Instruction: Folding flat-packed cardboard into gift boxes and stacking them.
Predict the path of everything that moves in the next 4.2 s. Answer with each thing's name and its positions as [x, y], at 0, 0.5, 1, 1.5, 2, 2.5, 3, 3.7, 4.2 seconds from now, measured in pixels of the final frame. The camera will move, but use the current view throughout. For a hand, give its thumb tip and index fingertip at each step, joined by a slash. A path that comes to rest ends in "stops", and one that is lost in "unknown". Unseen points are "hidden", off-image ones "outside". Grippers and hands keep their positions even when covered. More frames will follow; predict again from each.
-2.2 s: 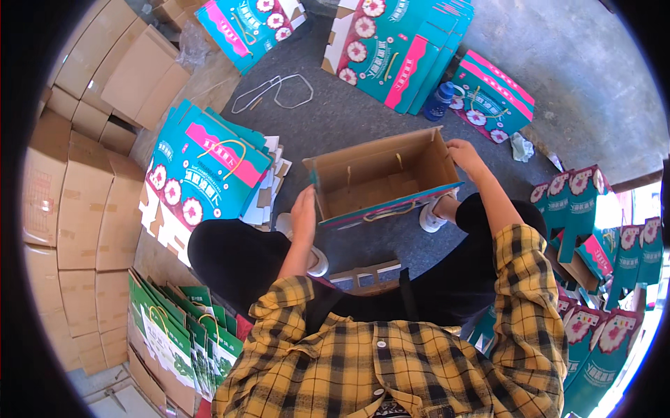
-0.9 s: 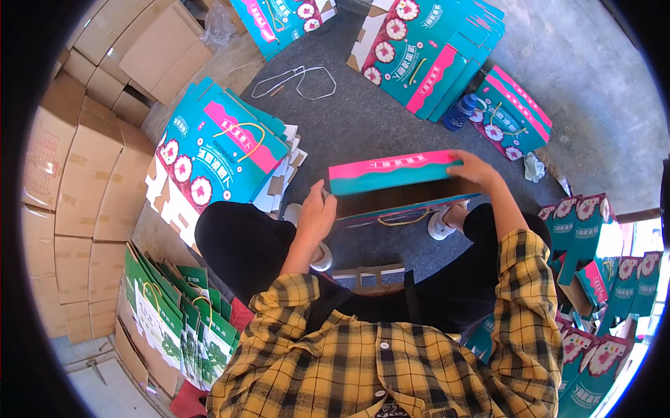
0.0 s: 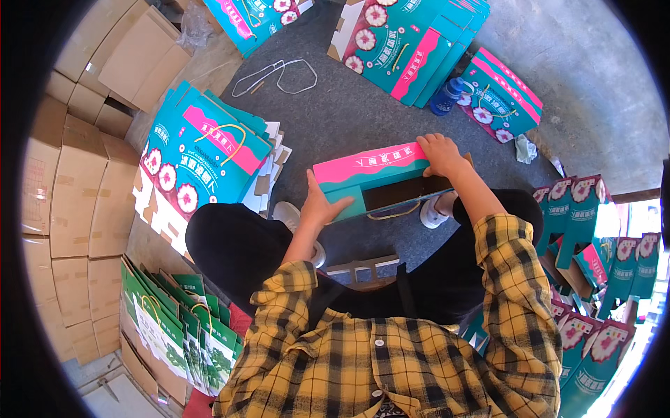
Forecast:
assembled teal and pink gift box: [379, 182] [381, 181] [395, 152] [612, 183] [617, 226] [629, 232] [624, 233] [615, 210] [615, 210]
left hand: [350, 192]/[307, 166] [344, 194]/[324, 185] [349, 173]/[335, 165] [559, 155]/[557, 117] [582, 204]/[590, 175] [585, 221]/[593, 193] [418, 145]/[424, 110] [253, 224]/[257, 223] [215, 217]/[229, 214]
right hand: [425, 167]/[424, 137] [436, 173]/[444, 170] [456, 155]/[469, 140] [601, 240]/[614, 244] [601, 271]/[609, 280] [609, 204]/[625, 204] [614, 229]/[628, 227] [505, 178]/[500, 158] [503, 179]/[501, 162]

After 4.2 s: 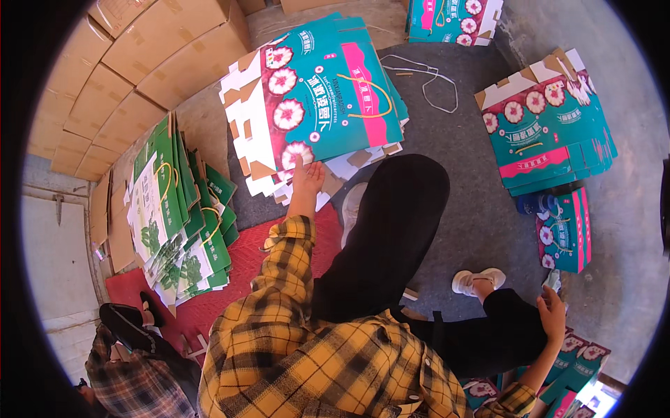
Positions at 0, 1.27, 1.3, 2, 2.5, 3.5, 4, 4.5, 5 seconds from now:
flat teal and pink gift box: [312, 107] [526, 254] [524, 254] [528, 261] [541, 260] [531, 257] [539, 246] [525, 230] [529, 242]
left hand: [296, 150]/[308, 157] [452, 276]/[467, 261] [451, 277]/[466, 262] [501, 270]/[514, 238] [474, 255]/[505, 248] [460, 276]/[495, 262] [479, 247]/[493, 228] [445, 184]/[449, 181] [456, 199]/[460, 193]
right hand: [540, 296]/[545, 283] [567, 246]/[546, 234] [566, 249]/[544, 236] [530, 253]/[523, 246] [558, 247]/[551, 242] [569, 217]/[571, 221] [568, 219]/[573, 216] [562, 215]/[569, 204] [550, 211]/[552, 206]

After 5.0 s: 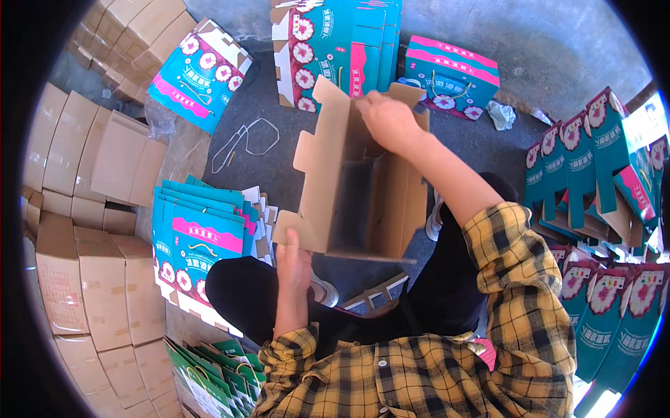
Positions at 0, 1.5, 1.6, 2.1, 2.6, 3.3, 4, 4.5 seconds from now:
flat teal and pink gift box: [361, 178] [346, 209] [330, 209] [337, 218] [354, 215] [363, 220] [401, 199] [399, 199]
left hand: [286, 227]/[293, 213] [259, 219]/[270, 208] [254, 224]/[264, 212] [273, 232]/[286, 217] [323, 227]/[317, 216] [327, 234]/[322, 212] [381, 265]/[385, 234] [395, 277]/[389, 238]
right hand: [374, 113]/[370, 108] [390, 122]/[389, 116] [383, 132]/[391, 113] [365, 165]/[391, 148] [370, 174]/[401, 149] [372, 204]/[387, 193] [433, 113]/[423, 94] [399, 96]/[405, 71]

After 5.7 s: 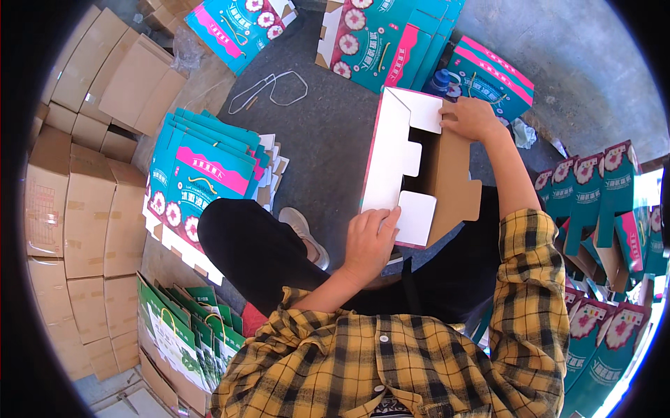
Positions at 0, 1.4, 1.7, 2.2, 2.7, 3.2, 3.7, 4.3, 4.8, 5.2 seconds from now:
flat teal and pink gift box: [421, 169] [424, 174] [425, 168] [404, 164] [420, 152] [414, 131] [381, 62] [315, 50] [322, 58] [322, 52]
left hand: [396, 230]/[395, 208] [416, 230]/[380, 173] [406, 180]/[379, 139] [364, 127]/[376, 139] [429, 169]/[425, 145] [421, 238]/[399, 179] [361, 161]/[363, 121] [290, 133]/[282, 93] [283, 136]/[269, 107] [223, 148]/[203, 146]
right hand: [445, 120]/[446, 112] [442, 97]/[460, 107] [445, 100]/[459, 98] [423, 115]/[425, 110] [411, 134]/[417, 136] [439, 106]/[431, 105] [437, 42]/[428, 37] [348, 29]/[345, 25] [346, 41]/[344, 39] [347, 37]/[347, 36]

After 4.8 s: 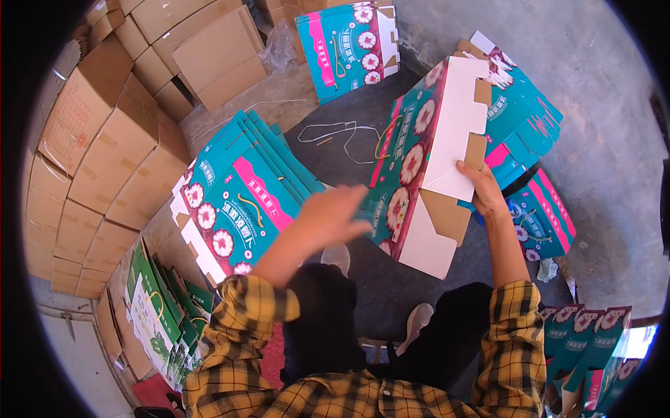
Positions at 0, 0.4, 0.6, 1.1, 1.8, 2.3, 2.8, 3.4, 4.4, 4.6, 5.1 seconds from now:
flat teal and pink gift box: [427, 162] [425, 148] [422, 132] [376, 103] [312, 159] [303, 172] [310, 175] [314, 172] [320, 166] [315, 171] [313, 170]
flat teal and pink gift box: [351, 48] [351, 48] [351, 48] [351, 48] [351, 48] [351, 48] [351, 48] [346, 45] [388, 43] [435, 77] [383, 83]
left hand: [364, 227]/[359, 187] [281, 180]/[261, 167] [276, 171]/[256, 162] [271, 168]/[255, 156] [274, 176]/[259, 164] [273, 178]/[263, 167] [273, 184]/[263, 174] [277, 187]/[267, 178] [276, 181]/[266, 170] stops
right hand: [459, 161]/[453, 151] [457, 150]/[453, 143] [452, 125]/[449, 121] [391, 126]/[389, 118] [311, 196]/[304, 180] [302, 214]/[296, 193] [320, 53]/[315, 42] [329, 27]/[323, 22] outside [446, 22]/[447, 21] [306, 115]/[298, 112]

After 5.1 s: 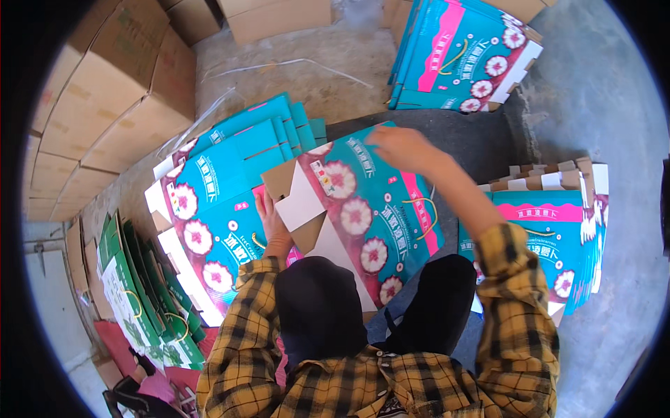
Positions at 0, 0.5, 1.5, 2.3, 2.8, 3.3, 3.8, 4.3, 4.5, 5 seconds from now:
flat teal and pink gift box: [356, 214] [367, 212] [481, 123] [480, 84] [471, 43] [487, 182] [485, 148] [481, 89] [464, 80] [464, 68]
right hand: [380, 150]/[371, 137] [362, 160]/[358, 148] [518, 93]/[517, 86] [520, 61]/[519, 47] [573, 116]/[565, 116] [497, 205]/[505, 192] [527, 144]/[529, 132] [509, 62]/[512, 51] [482, 49]/[487, 34] [425, 163]/[424, 149]

